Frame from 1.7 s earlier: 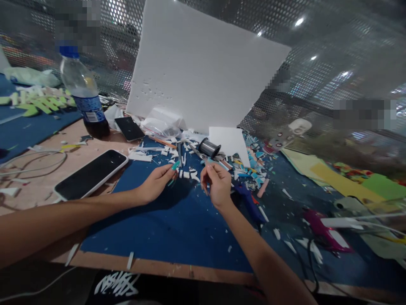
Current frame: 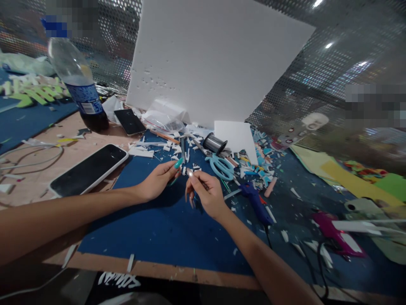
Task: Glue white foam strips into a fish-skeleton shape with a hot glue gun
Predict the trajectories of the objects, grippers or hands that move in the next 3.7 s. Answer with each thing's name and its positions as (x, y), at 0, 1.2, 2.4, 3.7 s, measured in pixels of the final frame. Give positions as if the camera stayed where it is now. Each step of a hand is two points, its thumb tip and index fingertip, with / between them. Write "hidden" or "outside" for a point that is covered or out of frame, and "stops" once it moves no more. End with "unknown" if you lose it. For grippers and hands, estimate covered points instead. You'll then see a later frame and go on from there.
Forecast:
left hand: (184, 163)/(176, 176) (183, 163)/(176, 176) (184, 167)/(176, 175) (187, 171)/(178, 179)

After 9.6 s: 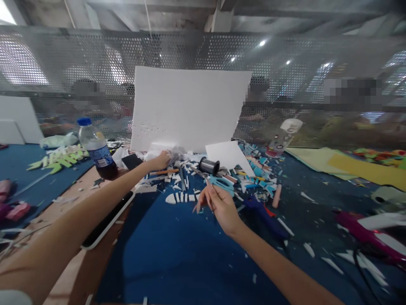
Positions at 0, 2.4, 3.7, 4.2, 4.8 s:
thin clear nylon thread: (207, 180) (207, 186) (205, 189) (199, 192) (186, 196)
left hand: (167, 162)/(171, 163) (165, 164)/(164, 163) (162, 152)/(163, 156) (169, 209)/(166, 210) (165, 208)/(166, 211)
right hand: (209, 184)/(211, 205) (207, 186)/(208, 205) (203, 188)/(207, 205) (200, 192)/(203, 209) (187, 198)/(191, 216)

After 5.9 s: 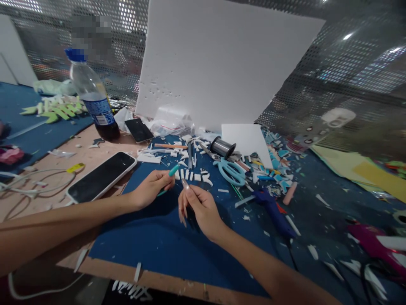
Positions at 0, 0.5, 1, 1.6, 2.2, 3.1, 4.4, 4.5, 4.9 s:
left hand: (176, 171)/(165, 189) (176, 171)/(165, 189) (176, 171)/(165, 190) (178, 175)/(163, 194) (180, 178)/(169, 196) (175, 175)/(163, 196) (178, 177)/(163, 196) (180, 179)/(165, 197) (180, 181)/(165, 199)

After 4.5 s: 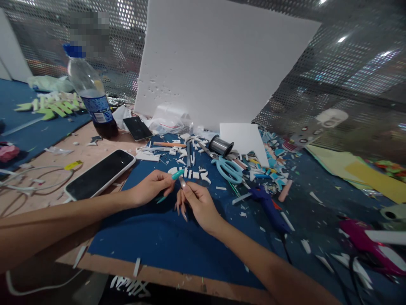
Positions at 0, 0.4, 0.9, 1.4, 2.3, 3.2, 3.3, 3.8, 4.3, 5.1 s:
thin clear nylon thread: (178, 178) (179, 183) (177, 182) (181, 182) (193, 176) (181, 179) stops
left hand: (179, 176)/(164, 194) (180, 178)/(164, 196) (176, 176)/(161, 195) (176, 182)/(163, 192) (172, 188)/(164, 187) (175, 172)/(169, 186) (176, 173)/(172, 187) (175, 173)/(172, 189) (175, 173)/(172, 189) (179, 174)/(175, 185)
right hand: (182, 183)/(183, 204) (179, 183)/(182, 202) (179, 183)/(180, 205) (182, 183)/(177, 199) (194, 179)/(193, 193) (187, 186)/(188, 200) (187, 186)/(187, 201) (186, 188)/(186, 202) (186, 187)/(185, 202) (186, 184)/(186, 197)

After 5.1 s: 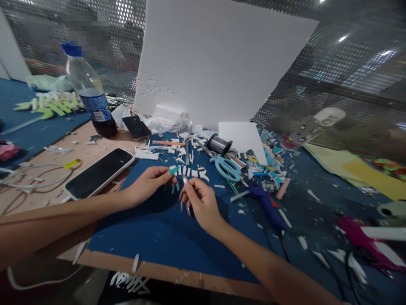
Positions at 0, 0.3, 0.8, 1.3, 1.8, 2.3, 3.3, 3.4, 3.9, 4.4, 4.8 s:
thin clear nylon thread: (181, 175) (183, 178) (183, 178) (186, 176) (190, 172) (181, 175) stops
left hand: (178, 172)/(174, 183) (178, 178)/(170, 188) (166, 176)/(162, 186) (171, 181)/(163, 181) (165, 182)/(164, 186) (175, 171)/(169, 184) stops
right hand: (185, 182)/(185, 195) (184, 181)/(184, 193) (185, 180)/(179, 193) (187, 179)/(185, 191) (192, 176)/(189, 188) (187, 181)/(185, 196) (187, 184)/(185, 198) stops

